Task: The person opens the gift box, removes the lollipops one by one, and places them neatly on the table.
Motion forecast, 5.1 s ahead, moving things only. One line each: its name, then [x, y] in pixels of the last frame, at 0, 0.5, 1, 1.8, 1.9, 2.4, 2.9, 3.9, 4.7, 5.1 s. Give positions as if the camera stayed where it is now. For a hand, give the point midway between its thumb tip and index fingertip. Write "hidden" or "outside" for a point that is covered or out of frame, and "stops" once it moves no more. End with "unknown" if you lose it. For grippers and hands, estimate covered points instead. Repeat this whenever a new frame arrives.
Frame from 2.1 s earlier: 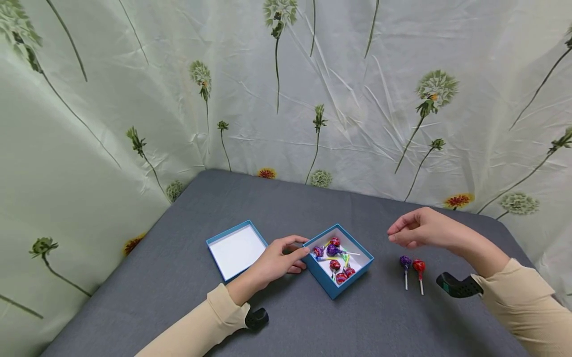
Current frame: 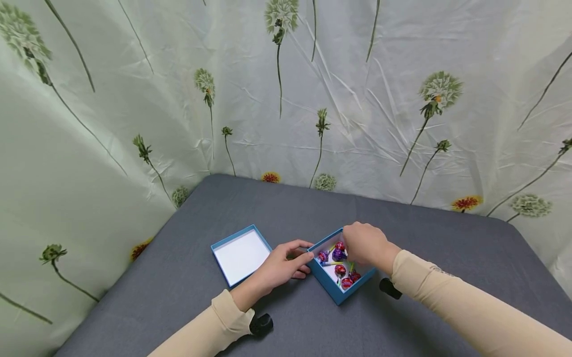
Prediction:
purple lollipop with white stick: [338, 255] [336, 256] [335, 253] [344, 241] [346, 240] [356, 235] [365, 235] [383, 233] [403, 239] [414, 243]
right hand: [349, 259] [343, 261] [343, 260] [357, 251] [358, 250] [368, 248] [377, 249] [392, 251] [411, 256] [422, 260]

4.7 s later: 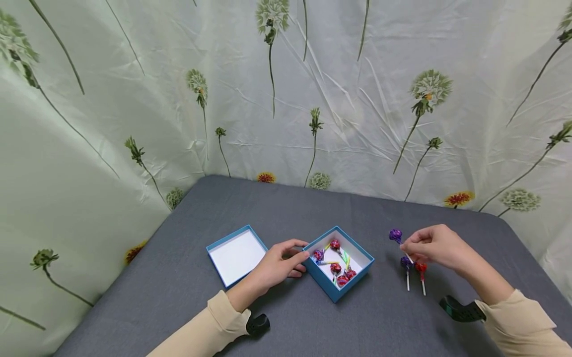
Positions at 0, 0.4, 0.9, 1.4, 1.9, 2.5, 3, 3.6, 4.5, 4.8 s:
purple lollipop with white stick: [396, 236] [407, 240] [416, 246] [429, 253] [438, 266] [435, 269] stops
right hand: [404, 252] [415, 256] [423, 260] [433, 269] [440, 282] [435, 287] stops

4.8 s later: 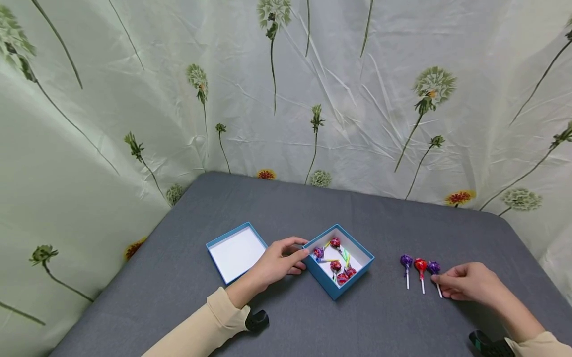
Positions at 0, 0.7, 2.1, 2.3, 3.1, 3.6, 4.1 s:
right hand: [435, 285] [429, 257] [346, 254] [343, 258] [336, 258] [336, 259] [339, 266]

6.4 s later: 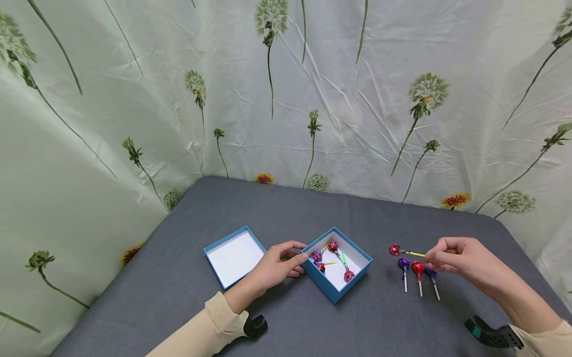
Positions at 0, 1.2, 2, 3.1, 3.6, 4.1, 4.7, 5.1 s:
red lollipop with yellow stick: [397, 251] [439, 259] [444, 272] stops
right hand: [430, 262] [469, 280] [464, 294] [452, 301] [452, 301] [452, 300] [451, 286] [428, 259]

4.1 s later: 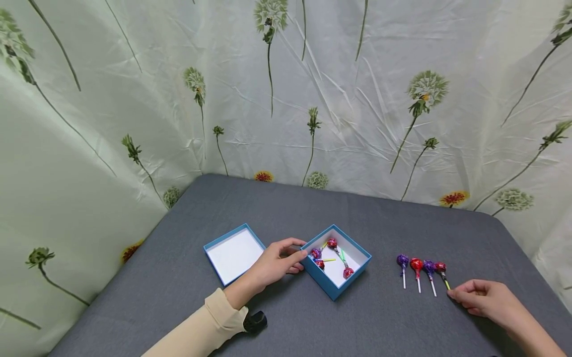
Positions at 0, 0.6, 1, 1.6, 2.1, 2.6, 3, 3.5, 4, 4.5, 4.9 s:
right hand: [450, 297] [449, 283] [426, 257] [375, 238] [351, 239] [337, 243] [331, 248] [329, 258] [328, 264] stops

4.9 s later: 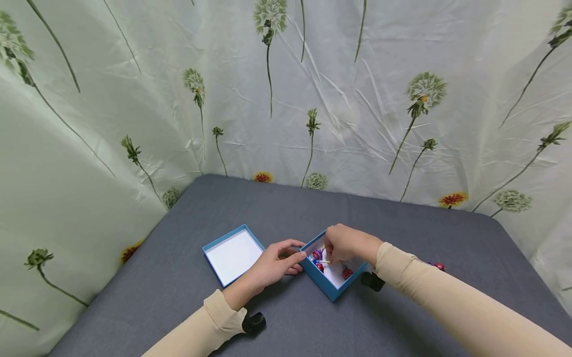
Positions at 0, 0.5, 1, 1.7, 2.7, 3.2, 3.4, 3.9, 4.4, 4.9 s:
blue and pink lollipop: [316, 260] [318, 249] [332, 237] [363, 229] [423, 240] [447, 255] [453, 262] [452, 270] stops
right hand: [329, 265] [339, 256] [349, 250] [375, 252] [431, 266] [451, 280] [457, 287] [455, 293] [454, 296] [460, 291]

